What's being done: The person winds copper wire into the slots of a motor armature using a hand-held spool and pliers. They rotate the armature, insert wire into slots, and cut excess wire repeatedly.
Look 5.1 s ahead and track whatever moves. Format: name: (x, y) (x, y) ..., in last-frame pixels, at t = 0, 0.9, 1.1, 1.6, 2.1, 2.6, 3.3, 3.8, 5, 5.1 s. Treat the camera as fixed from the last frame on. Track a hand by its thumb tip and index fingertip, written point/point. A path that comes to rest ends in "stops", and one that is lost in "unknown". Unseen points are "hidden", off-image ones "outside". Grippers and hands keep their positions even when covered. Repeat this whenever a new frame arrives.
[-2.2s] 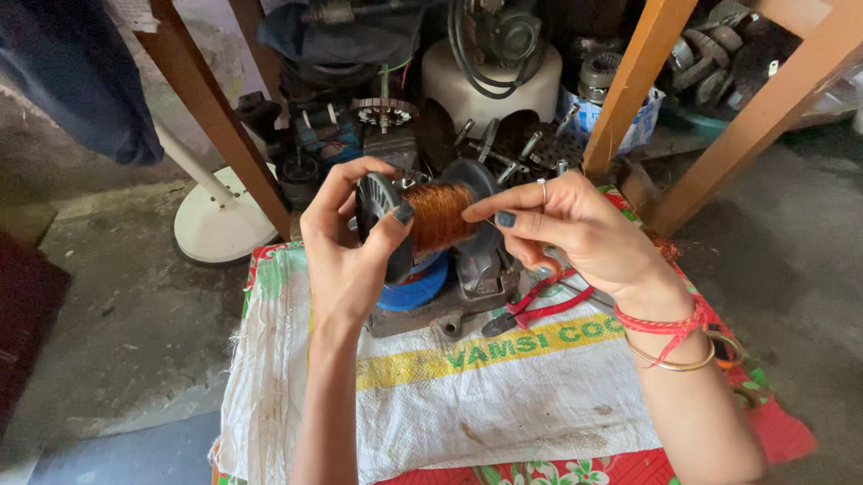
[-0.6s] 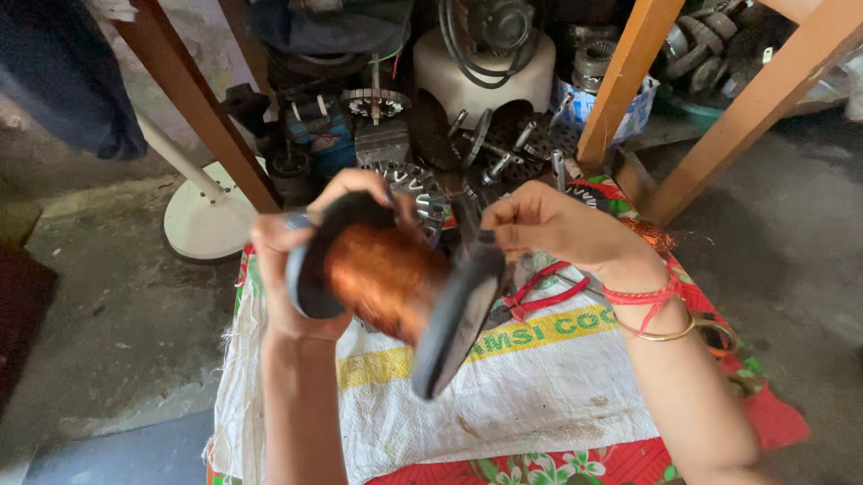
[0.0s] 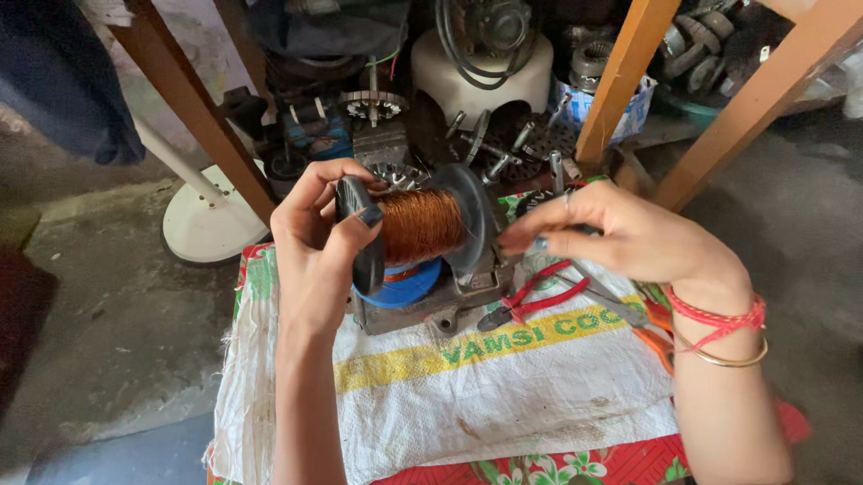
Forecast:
spool of copper wire: (418, 226) (393, 220) (403, 226) (459, 359) (471, 356) stops
red-handled cutting pliers: (530, 300) (541, 279) (539, 279) (535, 279) (543, 271) (554, 281) (554, 284) (638, 227) (659, 219) (648, 224)
left hand: (365, 222)/(369, 180) (335, 206)/(346, 167) (361, 205)/(372, 173) (521, 346)/(494, 305) (538, 301)/(520, 238) (514, 293)/(539, 274) (582, 320)/(574, 255) (533, 294)/(538, 293) (524, 229)/(543, 280) (519, 225)/(547, 273)
right hand: (542, 247)/(506, 239) (586, 264)/(561, 251) (570, 273)/(540, 236) (570, 233)/(542, 228) (533, 257)/(531, 242) (570, 222)/(558, 234) (567, 235)/(556, 237) (760, 137)/(730, 161) (825, 141)/(844, 96) (810, 149)/(831, 101)

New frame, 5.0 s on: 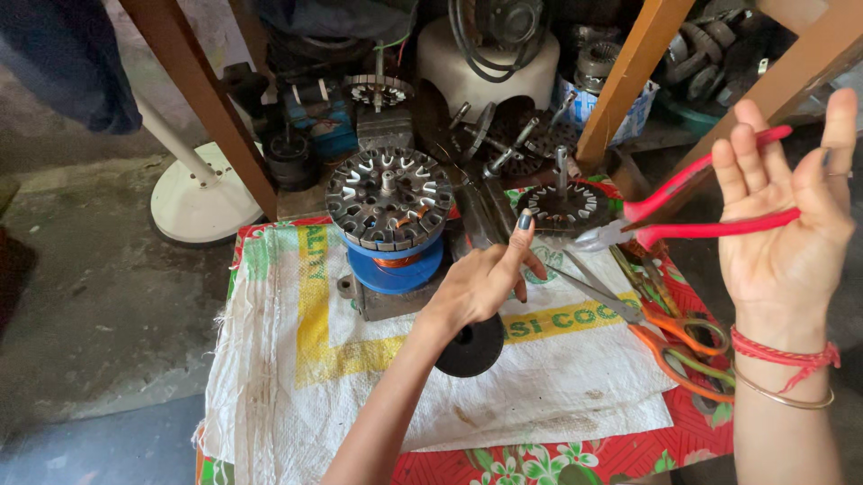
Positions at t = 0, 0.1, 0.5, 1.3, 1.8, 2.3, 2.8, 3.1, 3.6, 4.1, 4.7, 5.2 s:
spool of copper wire: (468, 345) (468, 345) (468, 345) (468, 345) (459, 340) (451, 340) (454, 343) (453, 341) (436, 329) stops
red-handled cutting pliers: (667, 216) (659, 220) hidden (680, 326) (683, 303) (683, 303) (683, 303) (683, 303) (683, 303) (683, 303) (683, 303) (654, 296)
left hand: (526, 223)/(539, 275) (520, 219)/(544, 269) (517, 215)/(541, 248) (525, 253)/(526, 257) (465, 370)/(495, 321) (456, 366)/(485, 312) (456, 367)/(487, 323) (469, 358)/(482, 310) (571, 298)/(565, 222) (533, 259)/(539, 252) (530, 253)/(536, 244) (528, 249)/(530, 244)
right hand: (822, 152)/(841, 110) (807, 158)/(829, 113) (652, 193)/(628, 146) (679, 258)/(644, 229) (664, 251)/(644, 261) (552, 306)/(522, 273) (593, 243)/(579, 243) (585, 255)/(573, 264) (582, 271)/(569, 273) (628, 251)/(603, 236) (698, 300)/(630, 293) (655, 331)/(636, 323)

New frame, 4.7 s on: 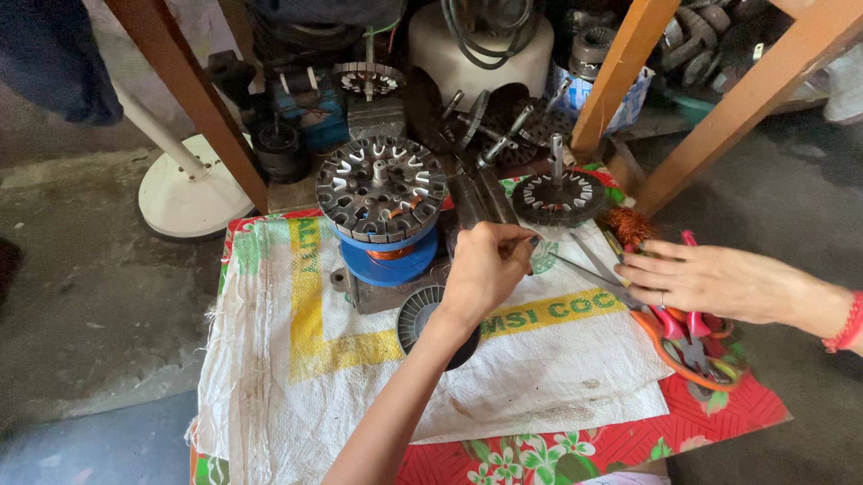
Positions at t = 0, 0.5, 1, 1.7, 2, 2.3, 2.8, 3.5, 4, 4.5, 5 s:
spool of copper wire: (431, 323) (431, 323) (431, 323) (431, 323) (431, 323) (431, 323) (431, 323) (431, 323) (431, 323) (436, 324) (363, 370)
red-handled cutting pliers: (681, 323) (649, 286) (569, 297) (572, 291) (569, 292) (568, 289) (572, 286) (623, 287) (609, 289) (602, 290) (602, 290)
left hand: (525, 243)/(531, 235) (523, 239)/(525, 234) (526, 239)/(525, 231) (528, 248)/(525, 244) (528, 248)/(524, 244) (528, 250)/(524, 248) (523, 240)/(520, 235) (531, 236)/(527, 237) (493, 268)/(482, 213) (469, 348)/(451, 277) (289, 427)/(370, 285)
right hand: (692, 288)/(625, 282) (649, 319)/(631, 311) (568, 322)/(554, 322) (574, 309)/(577, 316) (572, 315)/(577, 320) (570, 314)/(566, 321) (554, 329)/(567, 327) (633, 311)/(652, 291) (609, 268)/(608, 243) (522, 310)/(517, 300) (643, 276)/(627, 267)

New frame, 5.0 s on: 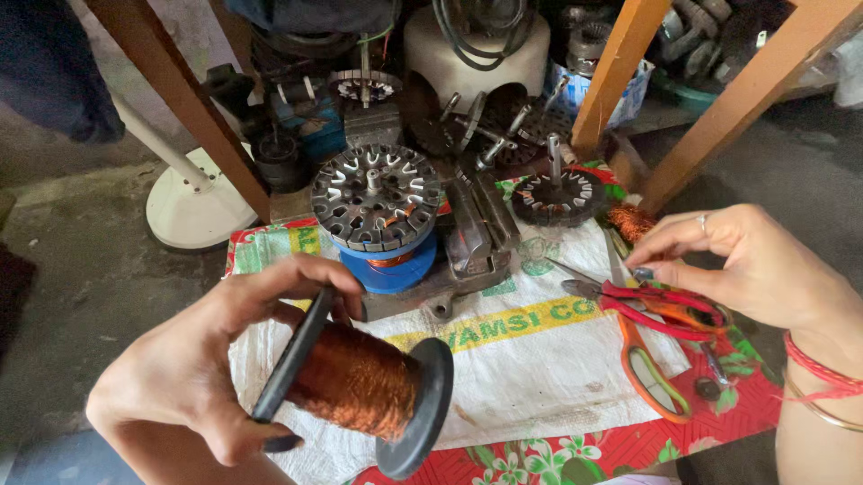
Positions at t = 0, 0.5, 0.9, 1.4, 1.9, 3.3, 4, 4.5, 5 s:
spool of copper wire: (356, 383) (422, 244) (415, 210) (436, 209) (437, 151) (367, 138) (388, 132) (386, 149) (357, 177)
left hand: (291, 438)/(367, 293) (378, 268)/(391, 188) (356, 193)/(388, 156) (370, 173)/(431, 157) (457, 191)/(390, 141) (394, 203)/(349, 141) (426, 209)/(330, 175) (287, 169)/(338, 128) (253, 159)/(336, 145)
right hand: (648, 274)/(631, 264) (508, 288)/(446, 182) (485, 271)/(452, 225) (514, 180)/(527, 212) (516, 208)/(525, 243) (575, 218)/(562, 250) (732, 255)/(682, 285) (504, 249)/(492, 275) (473, 216)/(459, 129)

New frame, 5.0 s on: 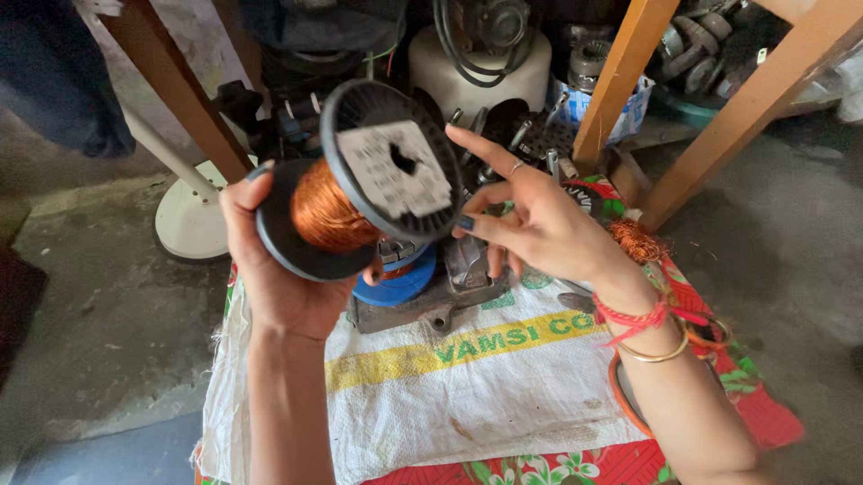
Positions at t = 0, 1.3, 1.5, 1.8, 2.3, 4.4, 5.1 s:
spool of copper wire: (357, 191) (356, 222) (342, 201) (353, 182) (367, 178) hidden (651, 116)
left hand: (256, 173)/(338, 160) (310, 205)/(296, 187) (294, 185)/(286, 170) (305, 178)/(285, 154) (315, 195)/(297, 148) (484, 284)/(472, 301) (491, 291)/(490, 261)
right hand: (472, 230)/(459, 144) (465, 297)/(499, 323) (486, 320)/(505, 343) (473, 303)/(480, 329) (568, 267)/(546, 299) unknown

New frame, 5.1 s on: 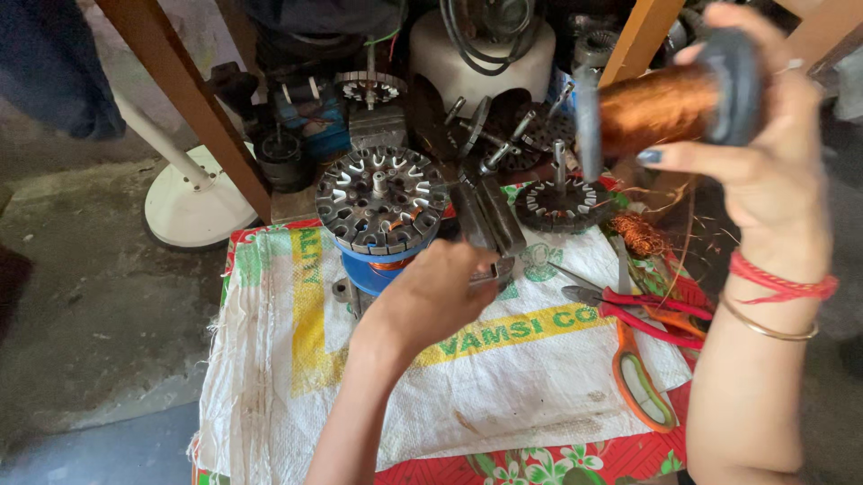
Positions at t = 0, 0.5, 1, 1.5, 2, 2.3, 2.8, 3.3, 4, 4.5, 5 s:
spool of copper wire: (663, 108) (516, 188) (458, 161) (436, 339) stops
red-handled cutting pliers: (628, 306) (628, 306) (628, 306) (628, 306) (628, 306) (628, 306) (618, 307) (616, 293) (586, 297) (578, 287) (579, 292)
left hand: (494, 283)/(492, 253) (523, 246)/(480, 147) (466, 211)/(424, 145) (401, 371)/(420, 302) (493, 342)/(471, 256) (536, 267)/(551, 262) (530, 262)/(548, 266) (530, 263)/(544, 266) (531, 261)/(541, 270) (531, 265)/(539, 271) (523, 271)/(531, 275)
right hand: (672, 161)/(722, 44) (534, 222)/(525, 109) (574, 258)/(521, 167) (621, 191)/(597, 174) (588, 191)/(569, 174) (595, 188)/(581, 167) (632, 343)/(630, 290) (633, 329)/(643, 314) (604, 323)/(608, 335) (596, 320)/(604, 320) (571, 334)/(591, 328)

